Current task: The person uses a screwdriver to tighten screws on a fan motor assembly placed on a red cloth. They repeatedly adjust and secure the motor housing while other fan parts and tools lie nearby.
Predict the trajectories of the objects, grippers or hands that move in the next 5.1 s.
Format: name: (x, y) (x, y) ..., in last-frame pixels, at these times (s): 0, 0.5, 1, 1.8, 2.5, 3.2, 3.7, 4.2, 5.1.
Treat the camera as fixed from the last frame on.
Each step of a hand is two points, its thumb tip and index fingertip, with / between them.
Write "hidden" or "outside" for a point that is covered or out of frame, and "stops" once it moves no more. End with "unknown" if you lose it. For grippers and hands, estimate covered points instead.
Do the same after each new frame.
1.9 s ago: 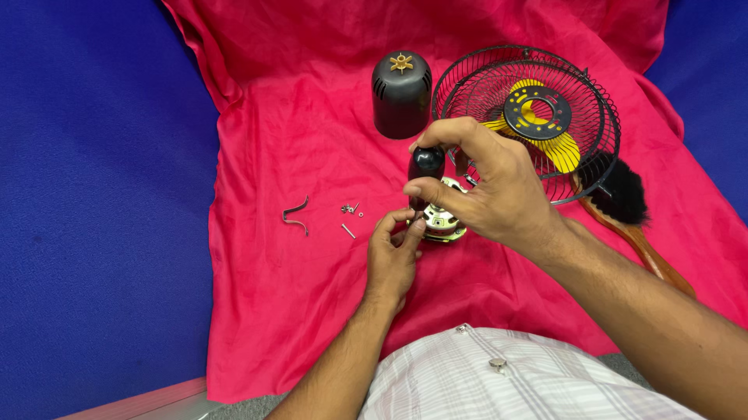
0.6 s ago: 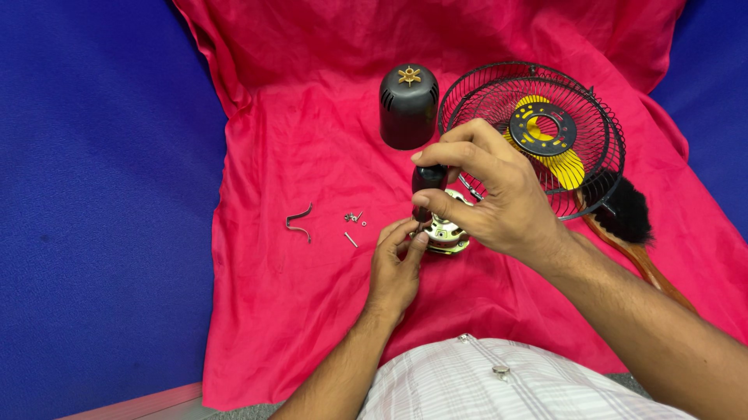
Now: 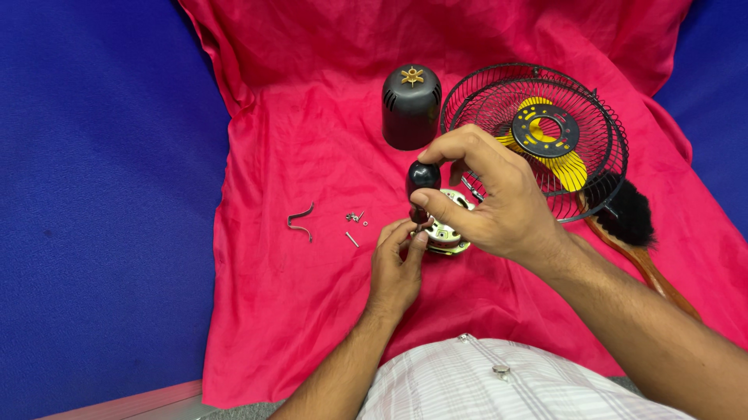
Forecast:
left hand: (424, 232)/(426, 220) (418, 231)/(419, 220) (422, 235)/(414, 218) (419, 236)/(416, 229) (422, 237)/(416, 233) (418, 235)/(416, 223) (422, 237)/(415, 232) (419, 239)/(416, 228) (420, 239)/(413, 226)
right hand: (419, 198)/(429, 162) (414, 206)/(412, 166) (400, 216)/(403, 167) (404, 207)/(409, 176) (408, 215)/(417, 165) (421, 196)/(426, 155) (434, 198)/(423, 171) (417, 216)/(413, 180) (421, 209)/(429, 172)

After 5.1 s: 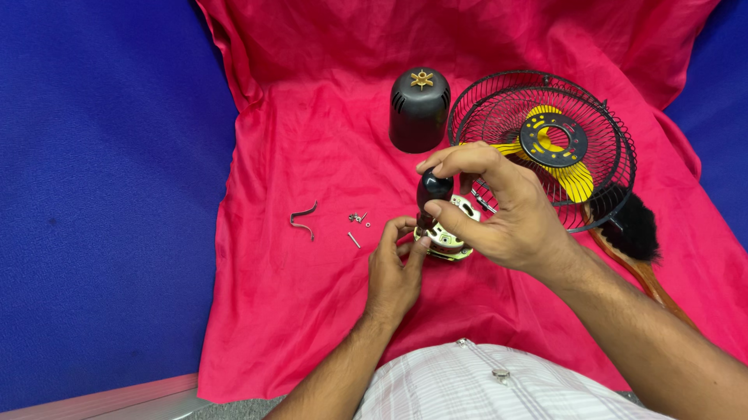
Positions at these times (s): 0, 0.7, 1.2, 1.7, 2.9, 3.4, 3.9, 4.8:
right hand: (430, 207)/(440, 171) (429, 213)/(435, 175) (447, 202)/(429, 171) (441, 203)/(441, 172) (436, 213)/(443, 186) (449, 200)/(438, 173) (448, 212)/(432, 185) (439, 209)/(428, 179)

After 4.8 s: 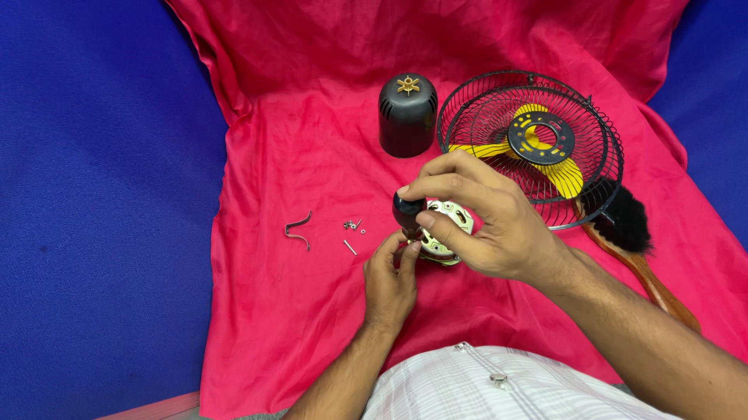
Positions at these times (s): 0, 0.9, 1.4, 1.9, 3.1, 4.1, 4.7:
black-handled screwdriver: (409, 216) (404, 218) (410, 217) (403, 221) (406, 225) stops
left hand: (417, 242)/(419, 232) (416, 242)/(410, 235) (414, 243)/(413, 232) (414, 244)/(407, 240) (412, 249)/(409, 242) (413, 246)/(408, 241) (410, 246)/(409, 251)
right hand: (420, 223)/(407, 194) (413, 228)/(404, 203) (406, 240)/(408, 203) (406, 236)/(401, 204) (397, 254)/(396, 216) (403, 241)/(394, 211) (403, 255)/(396, 222)

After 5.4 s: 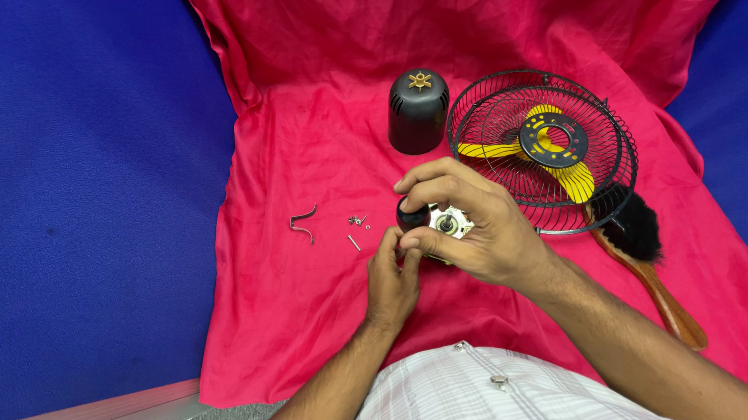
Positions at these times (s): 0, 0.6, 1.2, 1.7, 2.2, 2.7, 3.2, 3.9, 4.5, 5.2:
black-handled screwdriver: (413, 218) (418, 212) (426, 208) (421, 210) (415, 216) (427, 207) (416, 211) (414, 215) (425, 215) (424, 219)
left hand: (418, 243)/(411, 244) (422, 242)/(418, 230) (419, 239)/(419, 231) (426, 243)/(416, 226) (419, 238)/(420, 233) (428, 241)/(417, 228) (419, 240)/(420, 233) (421, 239)/(419, 233) (417, 237)/(422, 226) (423, 239)/(424, 235)
right hand: (408, 241)/(409, 205) (407, 234)/(410, 203) (410, 225)/(420, 199) (424, 219)/(400, 196) (425, 222)/(412, 199) (406, 228)/(418, 194) (425, 213)/(412, 194) (425, 214)/(412, 192) (436, 216)/(405, 194) (432, 224)/(419, 202)

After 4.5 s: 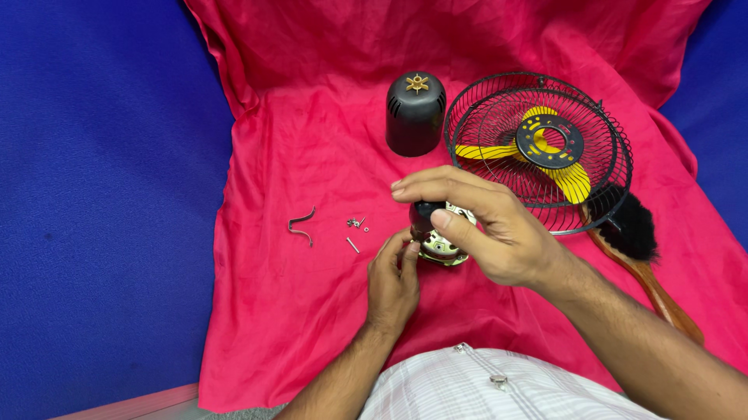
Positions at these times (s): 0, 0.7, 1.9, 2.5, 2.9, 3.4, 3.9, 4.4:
left hand: (416, 239)/(420, 228) (422, 241)/(423, 237) (425, 240)/(421, 240) (423, 240)/(421, 239) (424, 241)/(422, 239) stops
right hand: (435, 219)/(404, 197) (431, 227)/(418, 205) (420, 224)/(413, 192) (434, 216)/(411, 185) (431, 221)/(413, 192) (431, 223)/(418, 191) stops

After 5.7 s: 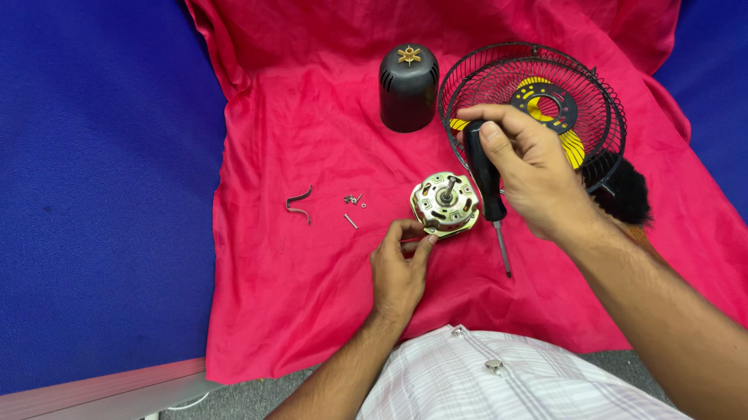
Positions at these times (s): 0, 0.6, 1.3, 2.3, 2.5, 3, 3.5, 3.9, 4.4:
black-handled screwdriver: (490, 194) (459, 226) (428, 248) (426, 245) (433, 242) (476, 274) (490, 275) (464, 203) (465, 216)
long silver bolt: (351, 220) (342, 222) (335, 222) hidden hidden (376, 234) (399, 230) hidden hidden
left hand: (433, 236)/(420, 228) (375, 218)/(367, 219) (348, 221)/(332, 221) (349, 223)/(342, 228) (346, 207)/(344, 210) (390, 228)/(393, 213) (405, 231)/(404, 220) (391, 207)/(389, 205) (392, 194)/(396, 193)
right hand: (483, 125)/(461, 118) (382, 187)/(394, 182) (362, 217)/(368, 203) (360, 210)/(368, 204) (368, 205)/(376, 206) (393, 233)/(401, 239) (409, 224)/(414, 237) (438, 206)/(458, 197) (449, 226)/(447, 206)

